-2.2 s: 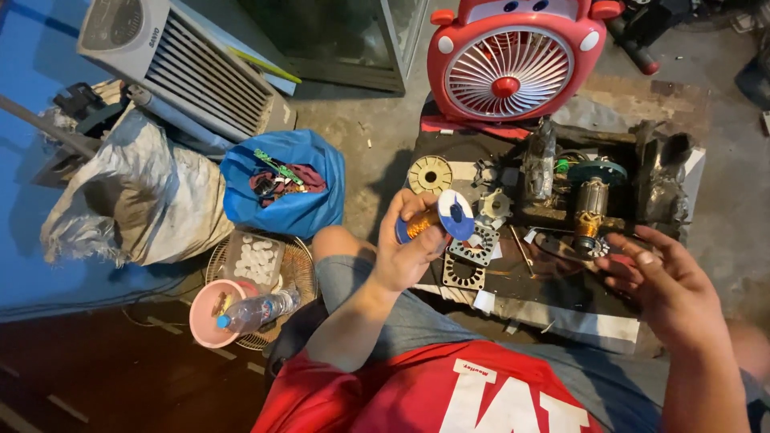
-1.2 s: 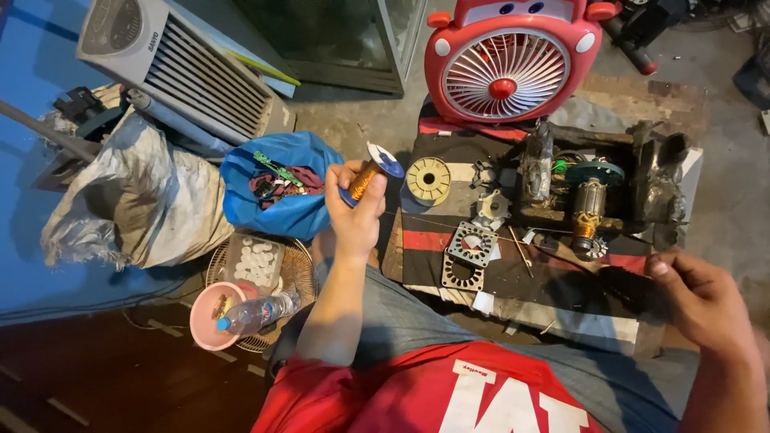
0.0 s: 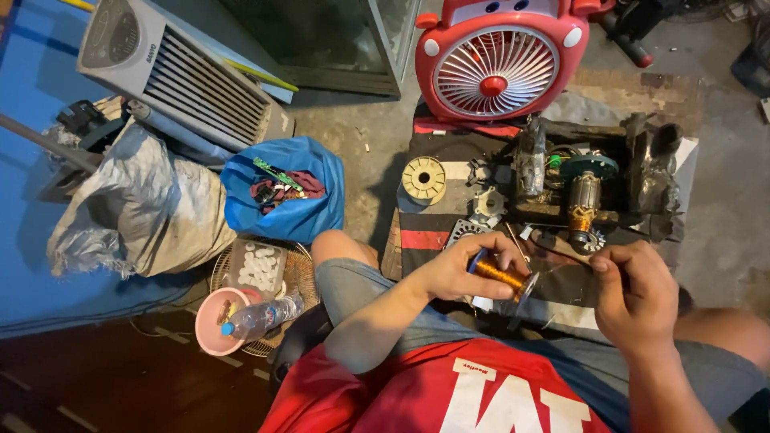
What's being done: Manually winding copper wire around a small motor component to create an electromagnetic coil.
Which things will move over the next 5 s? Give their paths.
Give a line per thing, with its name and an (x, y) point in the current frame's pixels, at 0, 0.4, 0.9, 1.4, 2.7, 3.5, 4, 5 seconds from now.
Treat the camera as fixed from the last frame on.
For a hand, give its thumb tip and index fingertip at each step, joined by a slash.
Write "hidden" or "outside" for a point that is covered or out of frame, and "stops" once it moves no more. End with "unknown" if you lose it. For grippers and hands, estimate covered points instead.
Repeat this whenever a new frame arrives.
blue spool of copper wire: (500, 275) (506, 318) (519, 318) (526, 303) (531, 300) (536, 296) (537, 295) (525, 312)
left hand: (504, 296)/(501, 270) (515, 286)/(513, 305) (532, 288)/(548, 288) (527, 279)/(536, 277) (534, 276)/(540, 273) (538, 273)/(548, 268) (540, 276)/(548, 267) (539, 278)/(545, 287)
right hand: (602, 261)/(598, 263) (599, 266)/(597, 265) (581, 278)/(586, 273) (567, 284)/(566, 276) (538, 294)/(553, 268) (555, 281)/(557, 274) (554, 287)/(559, 280) (565, 281)/(563, 273)

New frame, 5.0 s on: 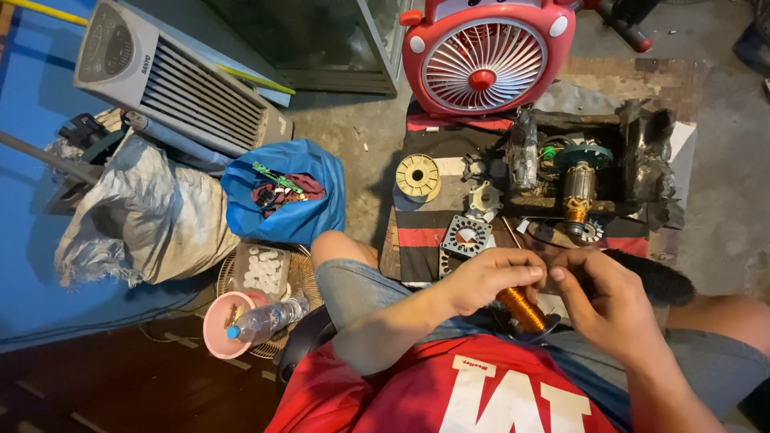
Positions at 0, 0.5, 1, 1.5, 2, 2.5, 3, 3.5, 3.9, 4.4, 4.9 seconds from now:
blue spool of copper wire: (521, 308) (527, 308) (527, 303) (530, 289) (526, 292) (517, 298) (505, 292) (499, 251) (495, 242) (479, 222) (498, 225)
left hand: (533, 274)/(540, 283) (534, 274)/(541, 278) (533, 267)/(542, 274) (539, 275)/(538, 271) (530, 275)/(532, 274) (521, 271)/(525, 277) (505, 258)/(516, 248) (472, 223)/(480, 216) (465, 217)/(475, 213) (465, 219)/(449, 216) (484, 228)/(467, 223)
right hand: (560, 276)/(558, 268) (556, 277)/(552, 271) (569, 273)/(572, 259) (555, 276)/(554, 268) (578, 267)/(568, 266) (625, 245)/(623, 232) (598, 247)/(596, 249) (541, 304)/(536, 242) (527, 264)/(559, 231) (622, 306)/(602, 269) (507, 285)/(519, 234)

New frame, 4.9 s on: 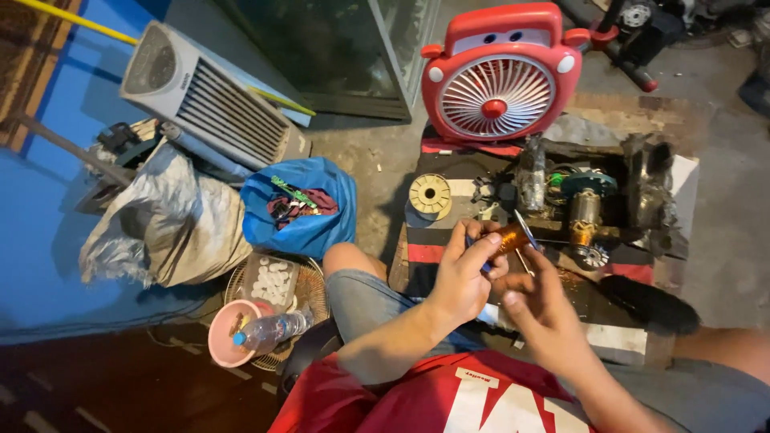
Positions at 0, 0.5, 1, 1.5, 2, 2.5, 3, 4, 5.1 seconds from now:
blue spool of copper wire: (505, 241) (520, 315) (507, 316) (502, 270) (496, 252) (487, 249) (500, 300) (505, 263) (402, 169)
left hand: (492, 243)/(475, 237) (507, 314)/(501, 297) (502, 294)/(494, 294) (490, 255)/(481, 259) (483, 225)/(479, 236) (473, 241)/(478, 235) (495, 277)/(491, 275) (493, 242)/(491, 243) (395, 173)/(386, 178)
right hand: (511, 301)/(525, 252) (546, 281)/(542, 291) (542, 290)/(533, 296) (521, 302)/(515, 314) (510, 293)/(505, 306) (521, 293)/(514, 303) (529, 271)/(521, 278) (536, 257)/(530, 273) (582, 276)/(581, 282)

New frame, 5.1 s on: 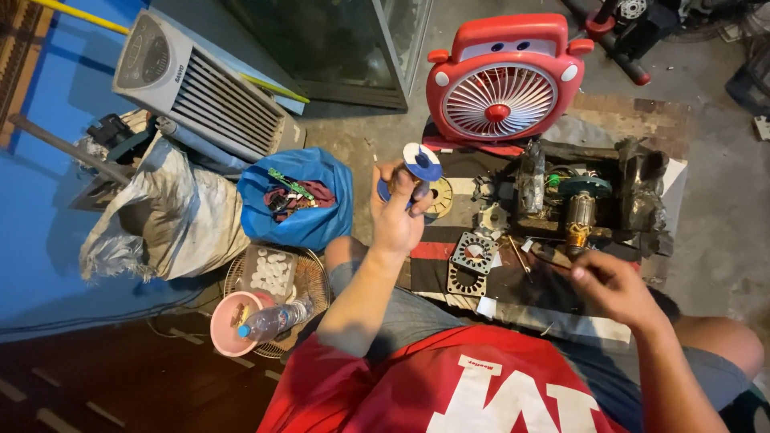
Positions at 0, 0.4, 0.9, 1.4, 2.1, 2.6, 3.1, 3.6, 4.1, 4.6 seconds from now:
blue spool of copper wire: (407, 174) (419, 180) (451, 190) (439, 186) (451, 191) (478, 204) (439, 188) (490, 236) (499, 255) (453, 236)
left hand: (401, 179)/(391, 183) (427, 183)/(404, 181) (453, 191)/(438, 188) (443, 186)/(428, 188) (452, 193)/(438, 188) (464, 200)/(457, 206) (426, 190)/(431, 186) (491, 236)/(475, 229) (487, 246)/(490, 242) (444, 224)/(446, 225)
right hand: (577, 276)/(575, 281) (630, 249)/(633, 268) (574, 277)/(572, 283) (665, 311)/(631, 309) (599, 303)/(578, 291) (526, 275)/(522, 242) (548, 257)/(548, 241) (606, 240)/(595, 238) (582, 236)/(580, 230) (740, 190)/(727, 209)

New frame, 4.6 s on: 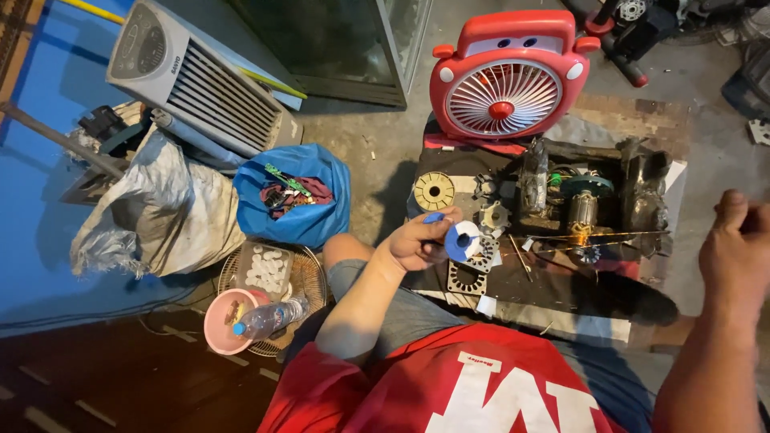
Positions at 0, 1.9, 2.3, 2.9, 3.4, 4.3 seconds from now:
blue spool of copper wire: (454, 236) (437, 220) (436, 213) (485, 218) (478, 208) (481, 213)
left hand: (445, 224)/(447, 225) (433, 209)/(432, 213) (431, 204)/(434, 210) (469, 207)/(497, 210) (467, 199)/(463, 205) (467, 213)/(459, 210)
right hand: (738, 194)/(725, 212) (736, 201)/(742, 197) (725, 208)/(751, 186) (521, 266)/(526, 236) (539, 267)/(530, 253) (537, 268)/(536, 270)

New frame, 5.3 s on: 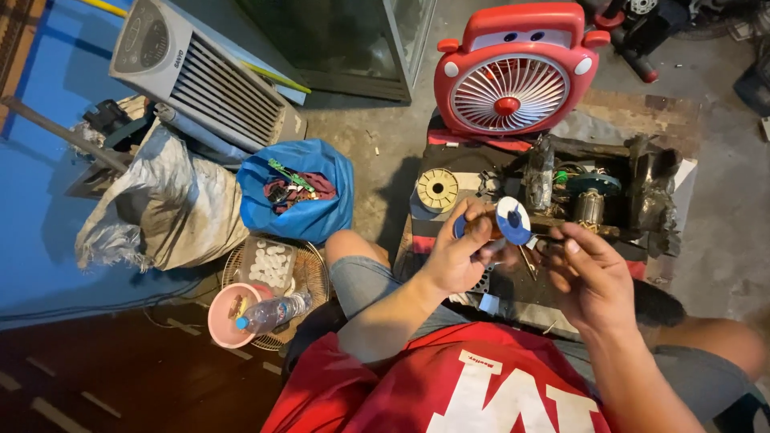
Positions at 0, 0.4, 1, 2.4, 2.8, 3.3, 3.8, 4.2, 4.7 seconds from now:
blue spool of copper wire: (493, 224) (507, 237) (467, 216) (527, 281) (519, 262) (515, 256) (522, 267) (517, 265) (515, 271)
left hand: (480, 225)/(472, 221) (511, 232)/(486, 230) (453, 211)/(444, 213) (532, 296)/(543, 266) (528, 276)/(532, 215) (525, 265)/(520, 207) (529, 278)/(539, 227) (521, 275)/(538, 229) (520, 285)/(523, 254)
right hand: (575, 247)/(566, 227) (523, 265)/(524, 255) (652, 222)/(653, 219) (605, 252)/(611, 242) (575, 268)/(606, 226) (579, 273)/(575, 270) (586, 253)/(593, 256) (610, 247)/(617, 269) (608, 246)/(610, 225)

